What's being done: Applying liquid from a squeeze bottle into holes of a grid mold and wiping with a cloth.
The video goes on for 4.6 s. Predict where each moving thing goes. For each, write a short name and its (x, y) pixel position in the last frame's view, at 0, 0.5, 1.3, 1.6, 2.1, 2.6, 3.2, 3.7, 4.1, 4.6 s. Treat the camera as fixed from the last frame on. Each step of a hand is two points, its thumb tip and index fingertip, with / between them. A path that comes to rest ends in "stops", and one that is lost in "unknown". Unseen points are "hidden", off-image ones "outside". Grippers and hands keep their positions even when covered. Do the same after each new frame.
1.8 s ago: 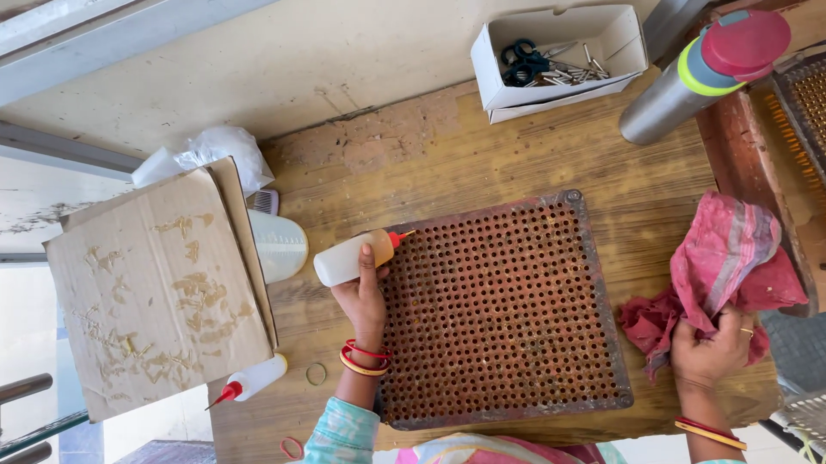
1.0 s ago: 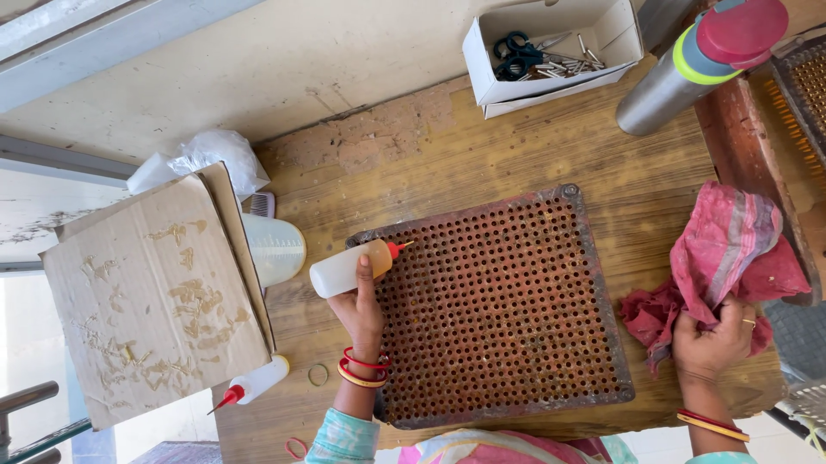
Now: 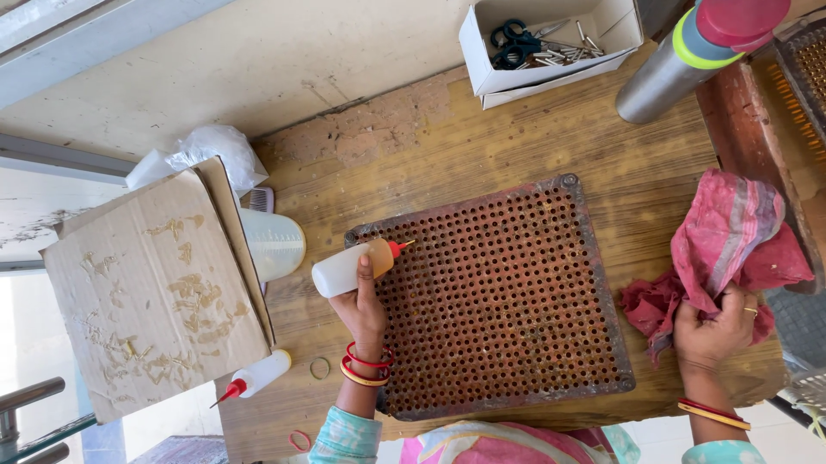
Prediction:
white squeeze bottle with red nozzle and amber liquid: (355, 267) (358, 273) (360, 282) (363, 280) (362, 290) (362, 296) (367, 301) (366, 308) (367, 315) (370, 314)
left hand: (363, 259)/(362, 249) (367, 266)/(360, 257) (370, 276)/(365, 266) (373, 274)/(369, 264) (372, 284)/(366, 273) (374, 290)/(369, 279) (380, 296)/(375, 288) (375, 303)/(373, 292) (376, 312)/(374, 300) (381, 312)/(378, 300)

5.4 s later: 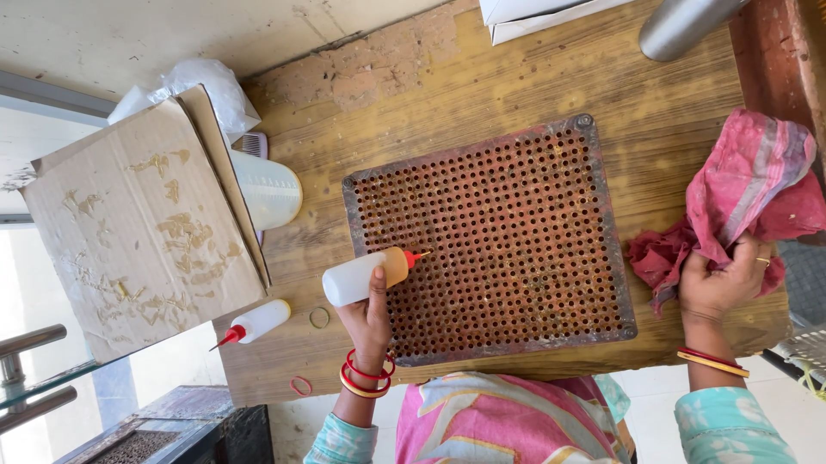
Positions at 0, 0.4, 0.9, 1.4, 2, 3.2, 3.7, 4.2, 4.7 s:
white squeeze bottle with red nozzle and amber liquid: (366, 276) (365, 284) (369, 291) (374, 293) (373, 301) (375, 316) (381, 318) (379, 324) (381, 333)
left hand: (377, 272)/(375, 262) (371, 281)/(371, 269) (379, 288)/(378, 277) (385, 289)/(383, 280) (382, 298)/(382, 288) (386, 314)/(383, 303) (395, 318)/(390, 305) (391, 324)/(386, 312) (393, 334)/(391, 324)

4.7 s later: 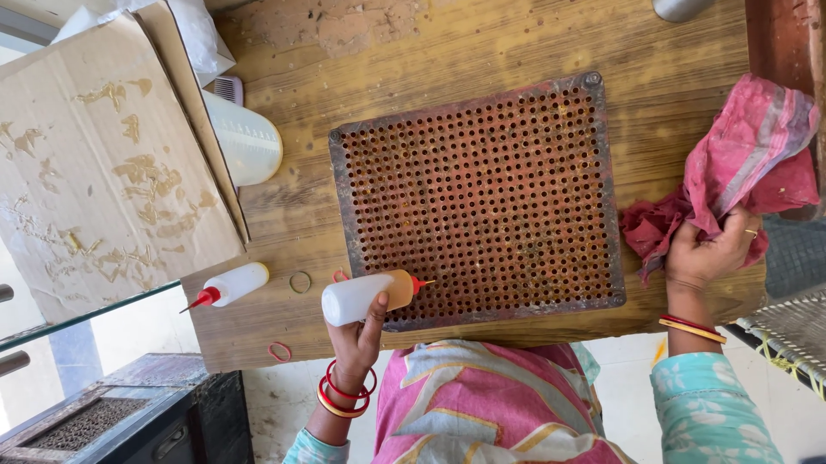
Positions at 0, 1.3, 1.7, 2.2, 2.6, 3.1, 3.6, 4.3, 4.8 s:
white squeeze bottle with red nozzle and amber liquid: (369, 296) (374, 302) (376, 307) (375, 310) (376, 311) (375, 314) (380, 314) (358, 313) (463, 312)
pink striped cloth: (733, 169) (732, 167) (735, 167) (733, 165) (732, 165) (731, 165) (731, 164) (762, 168) (569, 247)
left hand: (382, 297)/(379, 287) (389, 303)/(386, 291) (391, 307)/(388, 296) (391, 308)/(387, 299) (391, 311)/(389, 299) (392, 313)/(388, 305) (394, 316)/(388, 301) (368, 313)/(369, 303) (482, 314)/(483, 282)
right hand: (696, 216)/(721, 207) (697, 221)/(719, 205) (699, 216)/(721, 206) (697, 217)/(719, 207) (698, 217)/(720, 205) (695, 217)/(720, 205) (699, 215)/(724, 202) (749, 205)/(774, 185) (556, 309)/(579, 268)

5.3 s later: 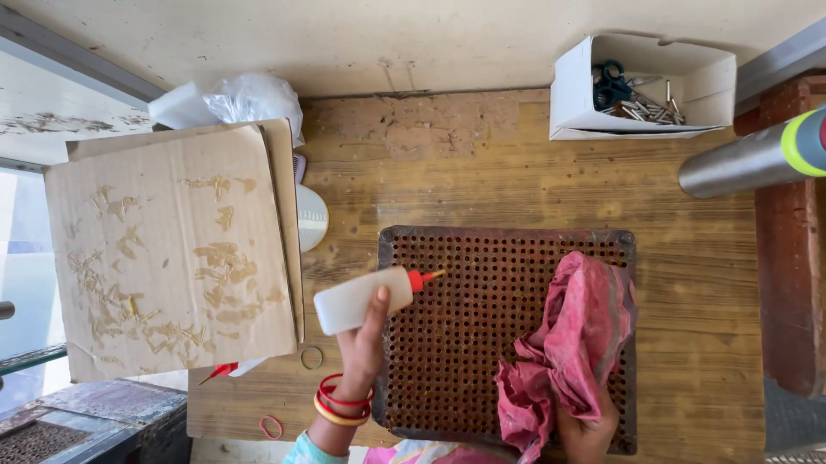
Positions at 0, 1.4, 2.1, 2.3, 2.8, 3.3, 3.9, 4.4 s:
white squeeze bottle with red nozzle and amber liquid: (366, 299) (381, 266) (379, 266) (371, 268) (370, 267) (359, 269) (353, 271) (352, 274)
left hand: (382, 294)/(386, 281) (394, 253)/(392, 248) (393, 255)/(390, 248) (383, 257)/(381, 250) (382, 256)/(378, 250) (369, 256)/(368, 251) (364, 257)/(362, 252) (366, 259)/(361, 254)
right hand: (555, 388)/(572, 366) (546, 402)/(575, 378) stops

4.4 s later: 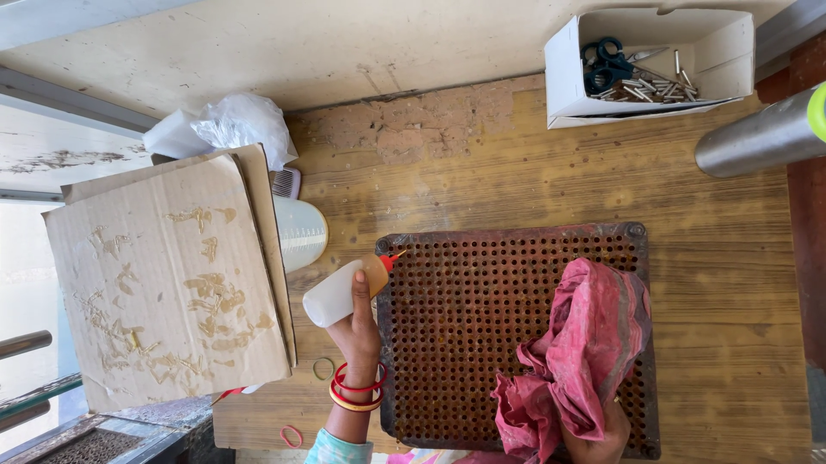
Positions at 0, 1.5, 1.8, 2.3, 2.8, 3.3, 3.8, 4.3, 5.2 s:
white squeeze bottle with red nozzle and amber liquid: (347, 290) (333, 299) (380, 288) (384, 286) (376, 289) (381, 289) (369, 293) (362, 293) (351, 295)
left hand: (358, 275)/(356, 268) (340, 283)/(343, 273) (392, 277)/(389, 267) (398, 274)/(396, 265) (391, 278)/(386, 269) (395, 278)/(390, 270) (382, 281)/(377, 269) (376, 281)/(372, 272) (363, 281)/(357, 274)

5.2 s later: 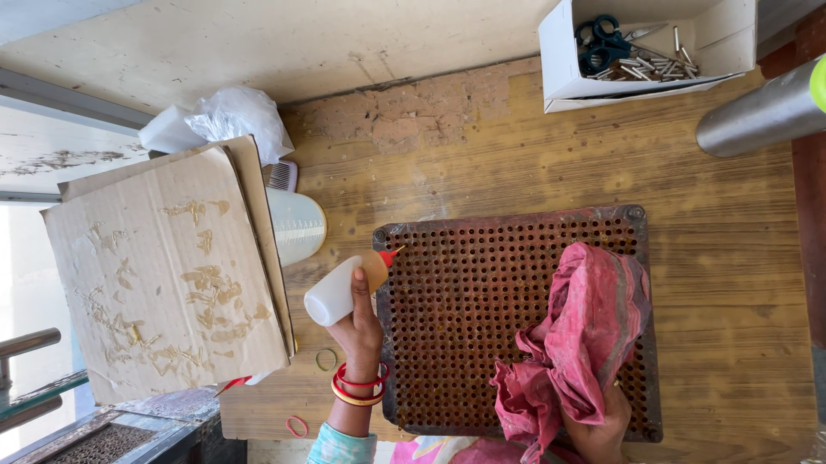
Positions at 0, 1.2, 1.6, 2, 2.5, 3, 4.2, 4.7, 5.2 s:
white squeeze bottle with red nozzle and amber liquid: (348, 287) (338, 293) (332, 294) (334, 298) (395, 287) (390, 288) (382, 287) (366, 290) (362, 293)
left hand: (359, 274)/(354, 266) (351, 278)/(345, 269) (342, 278)/(339, 269) (347, 282)/(345, 273) (410, 279)/(404, 267) (403, 277)/(401, 268) (395, 277)/(389, 270) (376, 278)/(373, 267) (375, 280)/(372, 271)

